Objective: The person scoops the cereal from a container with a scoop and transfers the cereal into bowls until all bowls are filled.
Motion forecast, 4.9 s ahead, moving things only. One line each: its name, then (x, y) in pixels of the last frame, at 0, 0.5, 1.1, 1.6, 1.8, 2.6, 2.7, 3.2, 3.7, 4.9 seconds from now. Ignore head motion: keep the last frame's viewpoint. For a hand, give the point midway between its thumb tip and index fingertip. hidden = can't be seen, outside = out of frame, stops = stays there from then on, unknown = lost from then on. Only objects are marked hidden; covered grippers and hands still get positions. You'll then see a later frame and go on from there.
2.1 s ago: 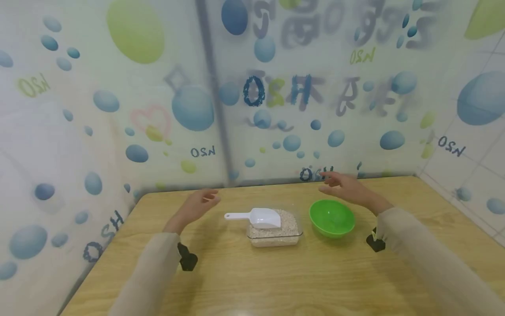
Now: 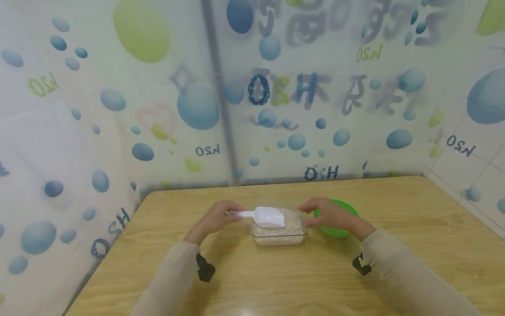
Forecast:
white plastic scoop: (265, 216) (262, 211) (270, 214) (277, 215) (279, 215) (279, 216) (279, 216) (277, 215) (275, 209) (299, 200)
left hand: (240, 216) (236, 204) (247, 210) (254, 213) (257, 214) (257, 218) (257, 218) (253, 216) (252, 212) (275, 202)
right hand: (296, 217) (296, 217) (296, 216) (296, 216) (296, 216) (296, 216) (296, 216) (296, 216) (296, 216) (333, 202)

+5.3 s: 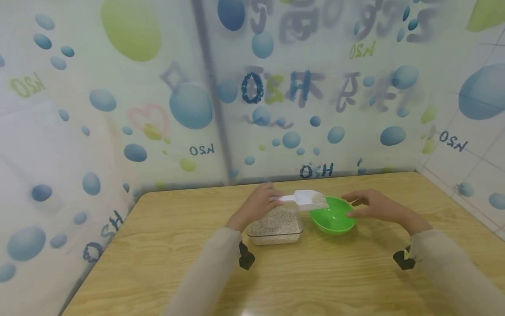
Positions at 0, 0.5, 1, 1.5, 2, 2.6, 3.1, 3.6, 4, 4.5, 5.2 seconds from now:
white plastic scoop: (304, 198) (310, 200) (319, 203) (321, 205) (321, 203) (319, 200) (314, 195) (302, 188) (284, 186) (264, 192) (252, 207)
left hand: (279, 200) (288, 200) (299, 197) (304, 198) (307, 194) (305, 189) (295, 188) (279, 184) (260, 183) (239, 189) (228, 199)
right hand: (340, 206) (345, 211) (345, 211) (344, 211) (344, 210) (344, 211) (343, 203) (323, 202) (304, 206) (293, 210) (292, 213)

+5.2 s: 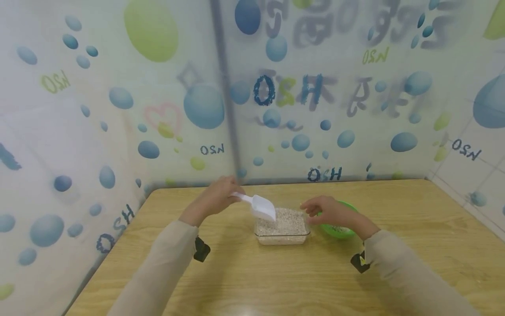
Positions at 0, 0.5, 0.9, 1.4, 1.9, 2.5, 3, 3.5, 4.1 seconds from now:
white plastic scoop: (260, 206) (256, 207) (255, 206) (264, 211) (265, 214) (275, 216) (280, 216) stops
left hand: (238, 198) (237, 199) (238, 198) (245, 202) (244, 210) (253, 215) (260, 218) stops

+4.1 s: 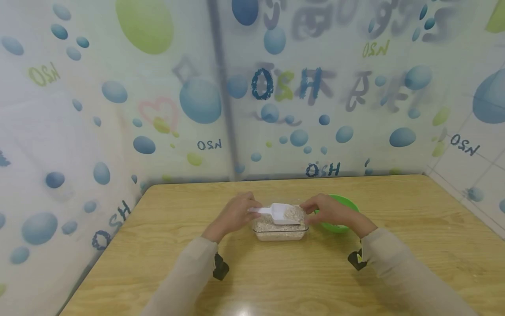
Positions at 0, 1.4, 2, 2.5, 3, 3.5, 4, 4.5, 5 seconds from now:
white plastic scoop: (279, 212) (289, 200) (304, 200) (307, 200) (309, 197) (312, 195) (322, 203) (326, 208) (324, 203)
left hand: (258, 212) (266, 201) (282, 201) (285, 199) (287, 194) (292, 191) (301, 197) (308, 200) (308, 195)
right hand: (298, 214) (317, 203) (340, 201) (347, 209) stops

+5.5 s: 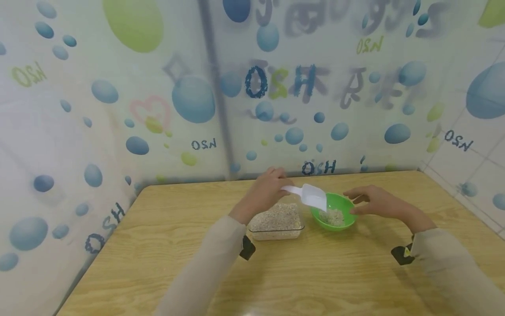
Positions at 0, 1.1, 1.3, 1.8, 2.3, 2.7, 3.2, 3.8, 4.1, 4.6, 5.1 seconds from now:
white plastic scoop: (310, 195) (261, 196) (257, 199) (251, 200) (250, 200) (260, 208) (267, 210) (273, 211) stops
left hand: (288, 190) (238, 194) (234, 196) (232, 194) (232, 194) (241, 200) (246, 207) (255, 212) stops
right hand: (343, 203) (297, 209) (295, 209) (293, 211) stops

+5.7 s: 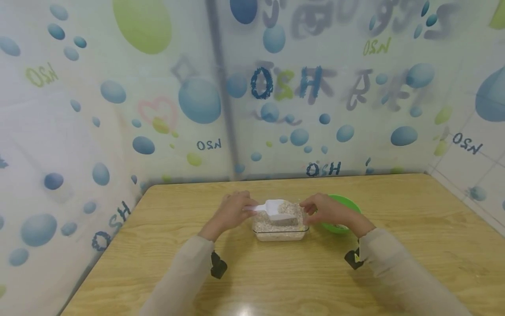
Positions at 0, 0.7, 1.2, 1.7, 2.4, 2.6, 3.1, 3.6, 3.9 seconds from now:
white plastic scoop: (275, 209) (282, 201) (297, 198) (307, 197) (308, 195) (308, 196) (307, 195) (315, 200) (321, 204)
left hand: (254, 211) (261, 203) (275, 199) (285, 196) (288, 194) (288, 194) (289, 191) (296, 195) (302, 198)
right hand: (297, 213) (313, 203) (337, 201) (349, 205) stops

